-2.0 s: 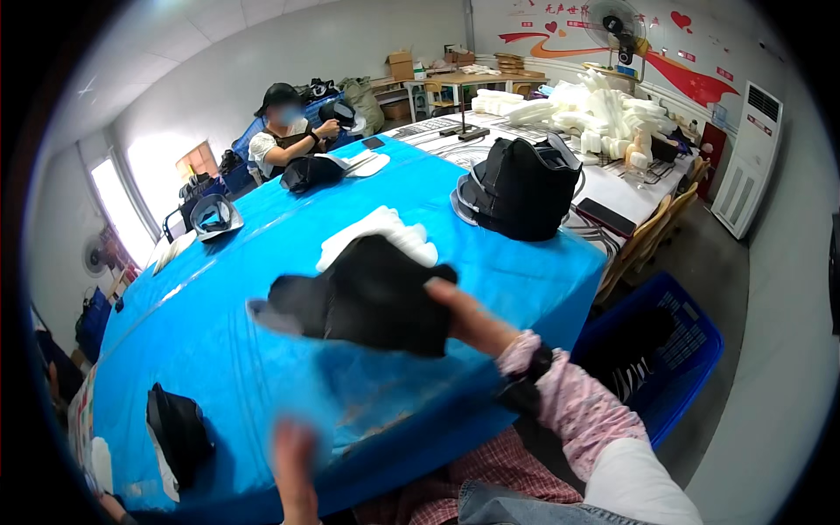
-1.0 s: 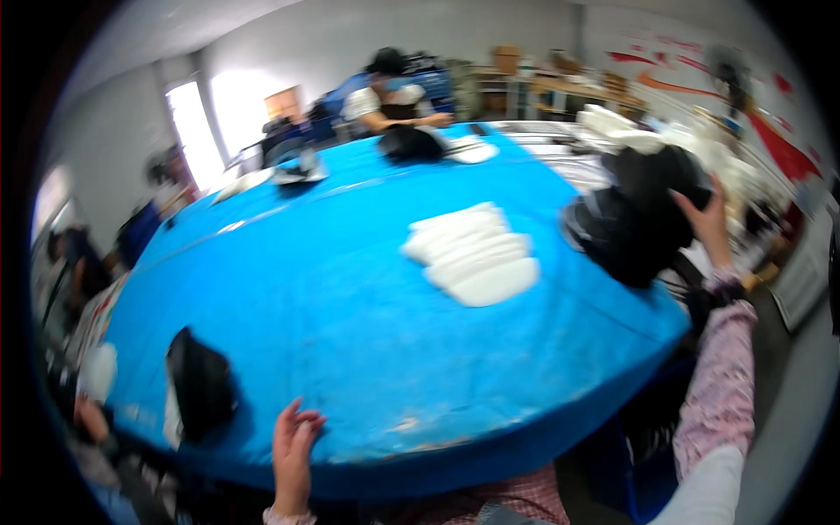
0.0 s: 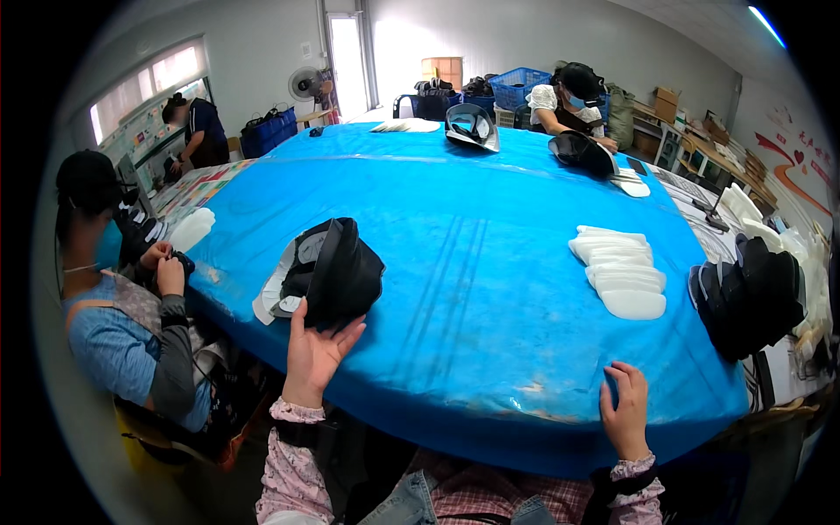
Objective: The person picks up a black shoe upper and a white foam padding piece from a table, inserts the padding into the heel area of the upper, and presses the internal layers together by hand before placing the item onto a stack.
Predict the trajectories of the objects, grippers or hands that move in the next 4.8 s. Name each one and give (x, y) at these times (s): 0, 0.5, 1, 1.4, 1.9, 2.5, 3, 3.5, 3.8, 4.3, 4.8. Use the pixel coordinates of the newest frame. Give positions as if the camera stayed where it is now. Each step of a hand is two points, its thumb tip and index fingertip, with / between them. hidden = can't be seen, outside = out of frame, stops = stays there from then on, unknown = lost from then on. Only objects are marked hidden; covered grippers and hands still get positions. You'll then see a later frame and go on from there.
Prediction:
black shoe upper: (328, 276) (442, 261) (521, 285) (518, 286) (507, 270) (504, 283) (506, 290) (512, 300) (554, 315) (552, 318) (544, 308)
left hand: (303, 301)/(335, 293) (429, 380)/(405, 332) (433, 373)/(415, 335) (431, 373)/(406, 328) (427, 370)/(405, 330) (428, 370)/(408, 332) (437, 382)/(409, 330) (440, 375)/(420, 326) (482, 386)/(462, 328) (501, 389)/(501, 380) (476, 388)/(483, 380)
right hand: (607, 387)/(612, 372) (562, 391)/(582, 341) (551, 387)/(551, 359) (557, 386)/(556, 354) (544, 401)/(563, 351) (544, 389)/(554, 348) (543, 393)/(552, 351) (543, 398)/(579, 340) (514, 406)/(520, 385) (518, 387)/(518, 376) (540, 339)/(543, 340)

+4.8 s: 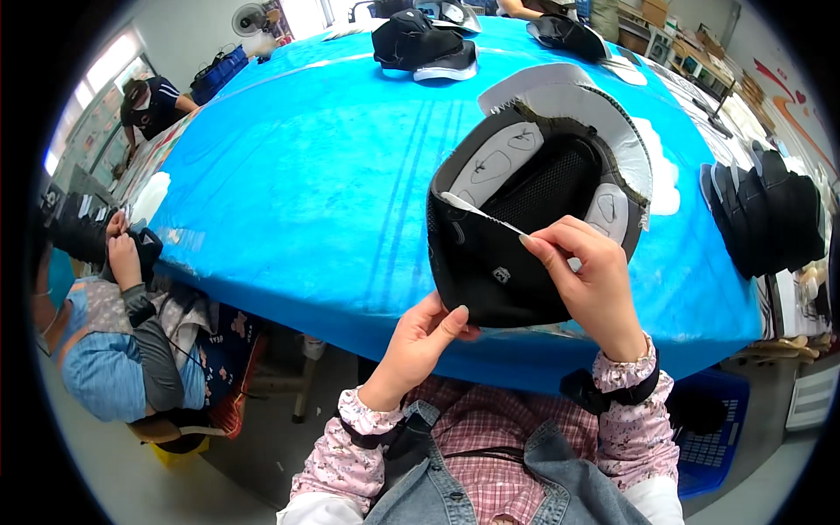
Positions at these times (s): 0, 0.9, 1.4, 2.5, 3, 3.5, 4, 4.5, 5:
black shoe upper: (538, 203) (548, 198) (538, 198) (543, 198) (523, 205) (530, 298) (488, 219) (524, 187) (528, 208)
left hand: (463, 310)/(472, 297) (439, 253)/(464, 270) (431, 226)/(440, 228) (385, 230)/(413, 231) (391, 249)/(398, 228) (423, 286)/(415, 231) (436, 269)/(442, 249) (459, 268)/(456, 253) (428, 298)/(430, 285)
right hand: (538, 243)/(541, 244) (508, 250)/(524, 247) (496, 266)/(511, 261) (498, 265)/(501, 242) (573, 314)/(616, 273) (552, 313)/(560, 282) (561, 274)/(561, 255) (559, 264)/(565, 267) (561, 268)/(566, 282)

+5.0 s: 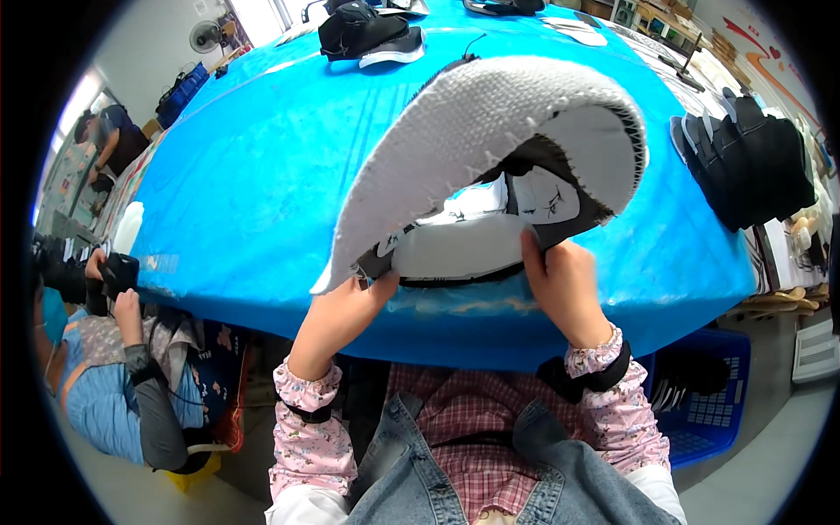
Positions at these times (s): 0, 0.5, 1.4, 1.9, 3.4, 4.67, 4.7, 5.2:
black shoe upper: (483, 177) (487, 172) (494, 174) (508, 220) (550, 113) (782, 149) (793, 152) (780, 156)
left hand: (391, 282)/(393, 269) (386, 275)/(390, 264) (421, 270)/(401, 216) (421, 276)/(415, 247) (512, 260)/(531, 206) (415, 254)/(430, 245) (409, 254)/(424, 246) (447, 246)/(462, 238)
right hand: (526, 236)/(535, 251) (525, 237)/(537, 255) (506, 230)/(519, 247) (539, 225)/(524, 244) (546, 291)/(535, 242) unknown

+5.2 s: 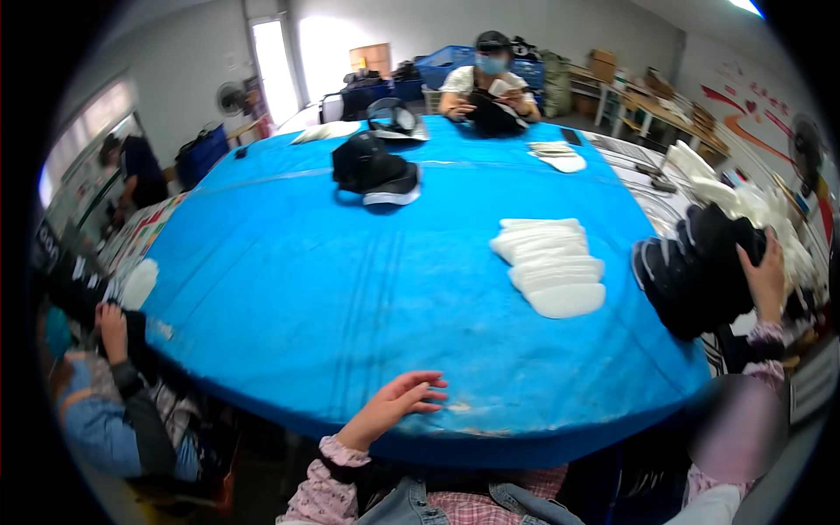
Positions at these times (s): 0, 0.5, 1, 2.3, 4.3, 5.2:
black shoe upper: (374, 171) (374, 171) (374, 171) (374, 171) (395, 276) (446, 396)
left hand: (423, 383)/(435, 373) (369, 340)/(387, 322) (382, 264)/(382, 240) (393, 243)/(380, 219) (366, 290)/(359, 273) (389, 417)/(397, 378)
right hand: (746, 247)/(769, 226) (543, 396)/(551, 368) (543, 397)/(546, 377) (543, 392)/(547, 376) (536, 392)/(538, 381) (487, 403)/(483, 375)

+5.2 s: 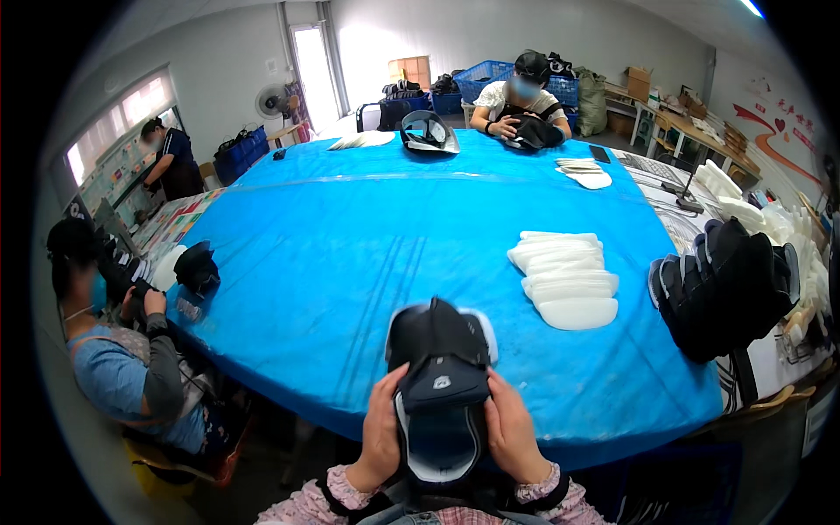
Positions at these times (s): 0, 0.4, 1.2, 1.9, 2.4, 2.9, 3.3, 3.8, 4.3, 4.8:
black shoe upper: (440, 381) (470, 342) (460, 348) (449, 333) (465, 297) (440, 331) (441, 289) (415, 304) (402, 309) (423, 305)
white foam padding piece: (579, 312) (579, 312) (579, 312) (579, 312) (579, 312) (579, 312) (579, 312) (585, 310) (590, 314) (585, 341)
left hand: (389, 399)/(405, 367) (424, 335)/(433, 311) (445, 428)/(406, 363) (468, 412)/(402, 353) (358, 334)/(391, 311) (365, 326)/(390, 304) (390, 359)/(372, 295) (363, 344)/(366, 316) (368, 341)/(380, 331) (390, 335)/(403, 338)
right hand: (489, 404)/(489, 376) (506, 381)/(518, 346) (491, 438)/(499, 408) (469, 420)/(481, 365) (517, 337)/(562, 282) (511, 324)/(525, 280) (511, 317)/(522, 286) (594, 317)/(620, 296) (616, 302)/(618, 304) (604, 352)/(603, 348)

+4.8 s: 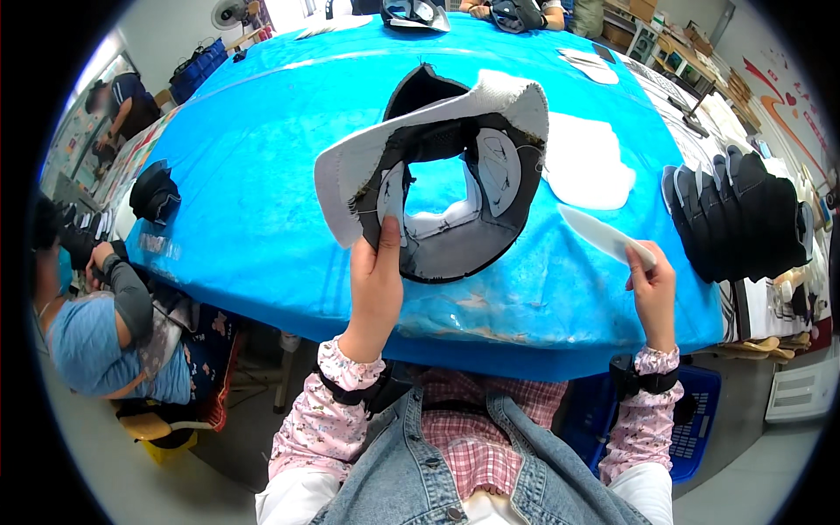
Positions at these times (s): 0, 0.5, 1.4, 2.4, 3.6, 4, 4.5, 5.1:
black shoe upper: (436, 177) (474, 193) (467, 192) (511, 178) (533, 185) (525, 184) (488, 174) (515, 192)
white foam padding piece: (606, 238) (622, 281) (572, 298) (485, 263) (494, 270) (489, 271) (498, 244) (459, 243)
left hand: (388, 220)/(402, 224) (398, 227)/(318, 186) (398, 252)/(425, 221) (443, 263)/(444, 226) (467, 259)/(457, 253) (470, 266)/(452, 250) (433, 246)/(457, 199) (412, 257)/(462, 213)
right hand: (627, 252)/(624, 248) (673, 271)/(669, 271) (586, 294)/(583, 279) (478, 286)/(480, 240) (492, 279)/(521, 261) (495, 271)/(502, 262) (516, 239)/(537, 261) (474, 229)/(493, 249)

